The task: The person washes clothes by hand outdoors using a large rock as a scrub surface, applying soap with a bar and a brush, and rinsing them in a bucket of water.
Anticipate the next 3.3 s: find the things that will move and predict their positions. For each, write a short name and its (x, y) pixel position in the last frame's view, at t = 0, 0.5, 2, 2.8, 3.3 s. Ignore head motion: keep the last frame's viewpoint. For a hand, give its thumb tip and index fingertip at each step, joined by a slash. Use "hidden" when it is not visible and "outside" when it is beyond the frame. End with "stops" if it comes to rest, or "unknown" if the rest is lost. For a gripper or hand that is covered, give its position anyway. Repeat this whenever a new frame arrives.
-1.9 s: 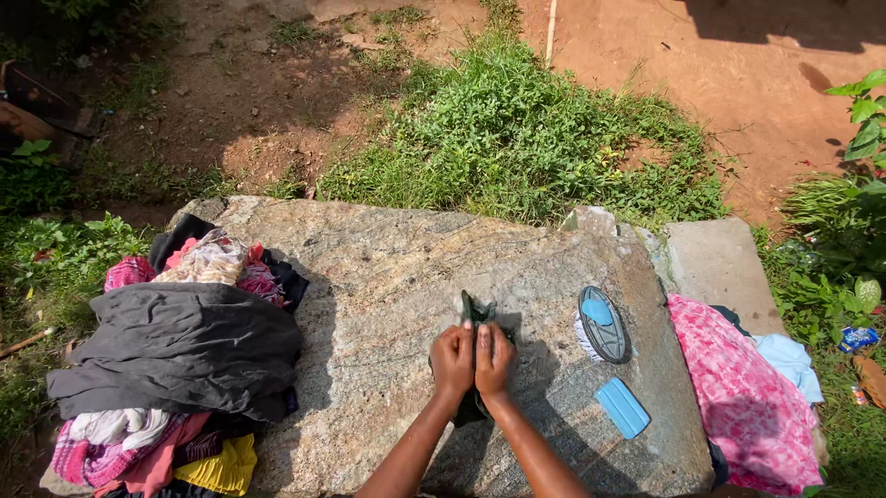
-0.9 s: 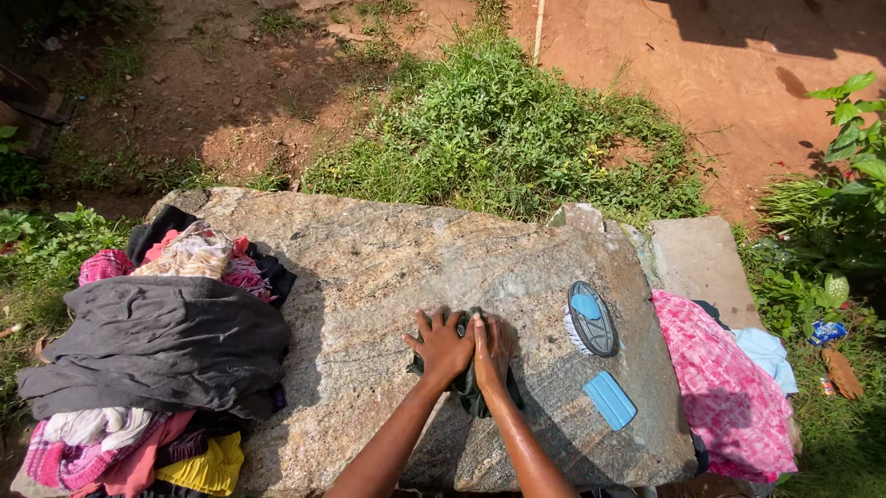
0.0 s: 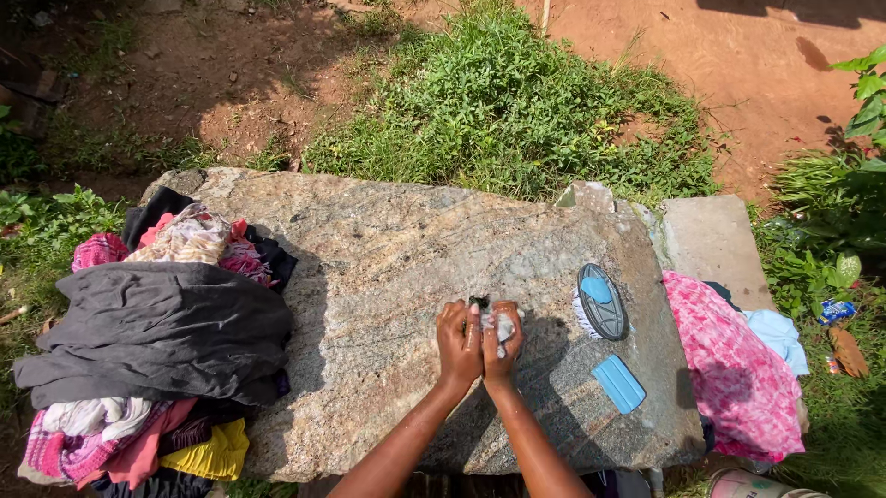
dark green garment: (485, 329) (468, 339) (448, 396) (134, 359) (134, 359)
left hand: (476, 309)/(474, 322) (468, 295)/(455, 272) (433, 347)/(429, 341) (145, 426)/(100, 390) (342, 441)/(313, 402)
right hand: (488, 323)/(490, 318) (475, 298)/(476, 289) (521, 438)/(528, 408) (525, 443)/(529, 417) (540, 449)/(543, 425)

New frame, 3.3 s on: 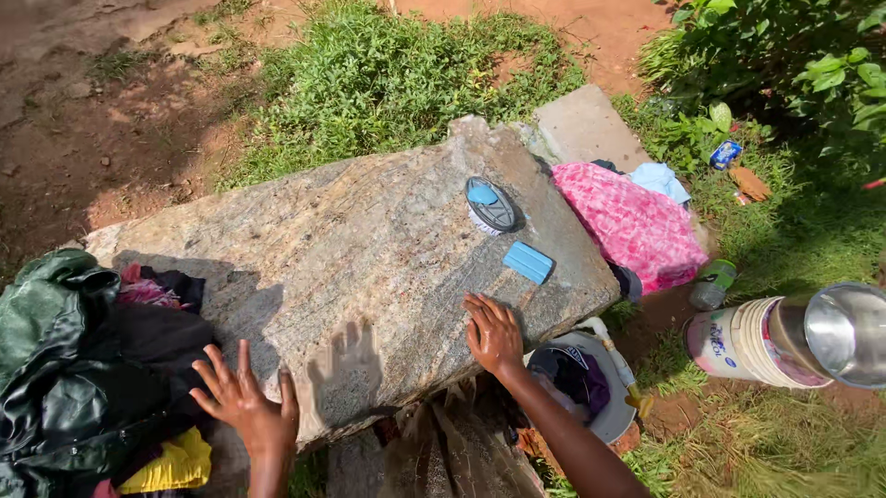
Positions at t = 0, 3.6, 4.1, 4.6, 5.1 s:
salmon pink printed T-shirt: hidden (568, 378) (554, 383) (580, 373) (594, 354)
right hand: (469, 321)/(465, 301) (586, 395)/(590, 390) (563, 389)/(575, 386) (571, 377)/(584, 375) (623, 394)/(614, 359)

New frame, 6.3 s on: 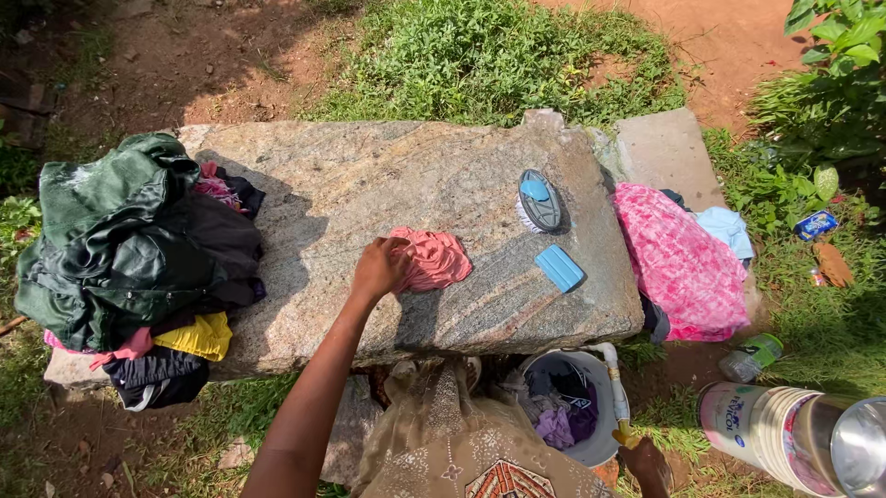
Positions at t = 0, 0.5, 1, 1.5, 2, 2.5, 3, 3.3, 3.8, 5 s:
salmon pink printed T-shirt: (429, 260) (431, 263) (446, 242) (413, 203) (402, 159) (438, 260) (443, 262) (451, 275) (489, 257) (514, 236)
left hand: (412, 254)/(404, 247) (416, 243)/(410, 238) (434, 193)/(431, 197) (120, 136)/(129, 139) (172, 180)/(181, 170) (417, 310)/(412, 292) (449, 231)/(441, 227) (561, 305)/(555, 292) (526, 406)/(517, 391) (474, 212)/(471, 190)
right hand: (609, 442)/(637, 448) (612, 458)/(627, 435) (481, 291)/(487, 258) (570, 176)/(562, 162) (586, 108)/(571, 100) (464, 291)/(465, 277) (512, 243)/(516, 244) (450, 246)/(443, 247) (487, 204)/(473, 197) (521, 228)/(503, 205)

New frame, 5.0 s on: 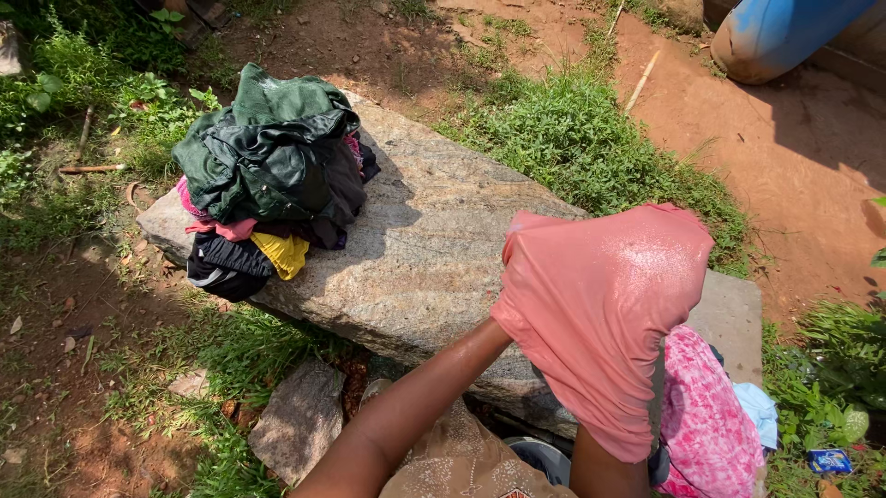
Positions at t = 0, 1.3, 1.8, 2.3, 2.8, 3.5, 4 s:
salmon pink printed T-shirt: (606, 304) (564, 341) (547, 359) (518, 374) (525, 381) (519, 345) (547, 344)
left hand: (572, 269)/(573, 249) (570, 296)/(560, 258) (552, 305)/(540, 262) (550, 322)/(530, 264) (567, 343)/(550, 285) (548, 277)/(539, 254) (559, 318)/(577, 323)
right hand: (629, 299)/(616, 273) (582, 366)/(565, 335) (578, 378)/(561, 352) (550, 410)/(534, 390) (522, 380)/(509, 366) (538, 349)/(526, 340) (620, 342)/(614, 334)

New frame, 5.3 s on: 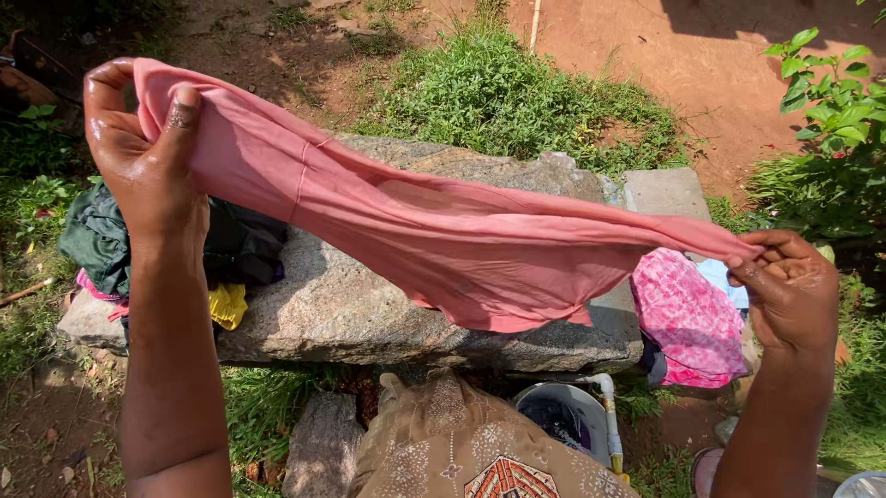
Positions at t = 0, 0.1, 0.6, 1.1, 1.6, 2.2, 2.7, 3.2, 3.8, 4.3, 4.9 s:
salmon pink printed T-shirt: (464, 249) (447, 238) (453, 222) (387, 171) (415, 236) (417, 234) (426, 254) (425, 259) (426, 150) (466, 215) (461, 217)
blue soap bar: (565, 299) (565, 299) (565, 299) (565, 299) (565, 299) (565, 299) (565, 299) (565, 299) (565, 299) (555, 290) (487, 207)
left hand: (181, 87)/(129, 70) (144, 94)/(90, 66) (151, 95)/(134, 72) (114, 183)/(103, 160) (392, 318)/(394, 301) (386, 280)/(377, 277) (376, 341)/(395, 327) (318, 356)/(340, 327) (337, 251)/(333, 244) (408, 318)/(411, 307) (405, 330)/(413, 321)
right hand: (767, 261)/(779, 249) (805, 252)/(812, 251) (730, 194)/(735, 189) (659, 164)/(672, 150) (479, 294)/(475, 288) (460, 283)/(457, 281) (511, 364)/(499, 354) (539, 280)/(537, 276) (624, 107)/(628, 103) (549, 303)/(559, 279) (456, 227)/(461, 213)

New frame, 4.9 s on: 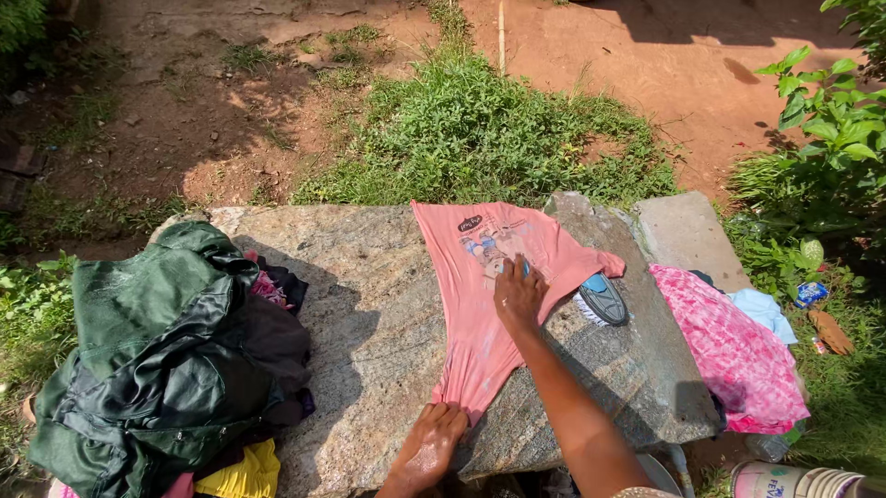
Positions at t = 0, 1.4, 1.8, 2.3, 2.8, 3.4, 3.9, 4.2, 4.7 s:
salmon pink printed T-shirt: (491, 284) (471, 291) (475, 294) (475, 296) (471, 284) (473, 278) (475, 266) (478, 271) (486, 276)
blue soap bar: (521, 270) (444, 328) (438, 286) (459, 333) (506, 280) (594, 361) stops
grey and blue scrub brush: (601, 299) (601, 299) (601, 299) (601, 299) (601, 299) (601, 299) (624, 310) (723, 474) outside
left hand: (453, 432)/(459, 418) (460, 446)/(451, 439) (459, 448)/(451, 438) (469, 450)/(452, 438) (461, 291)/(449, 263) (492, 324)/(490, 287) (508, 318)/(498, 286) (502, 354)/(499, 313) (499, 357)/(503, 317)
right hand: (481, 289)/(484, 271) (449, 320)/(448, 285) (437, 282)/(448, 248) (459, 345)/(446, 314) (484, 293)/(495, 266) (570, 317)/(568, 281) (604, 311)/(618, 270) (751, 453)/(703, 412) outside

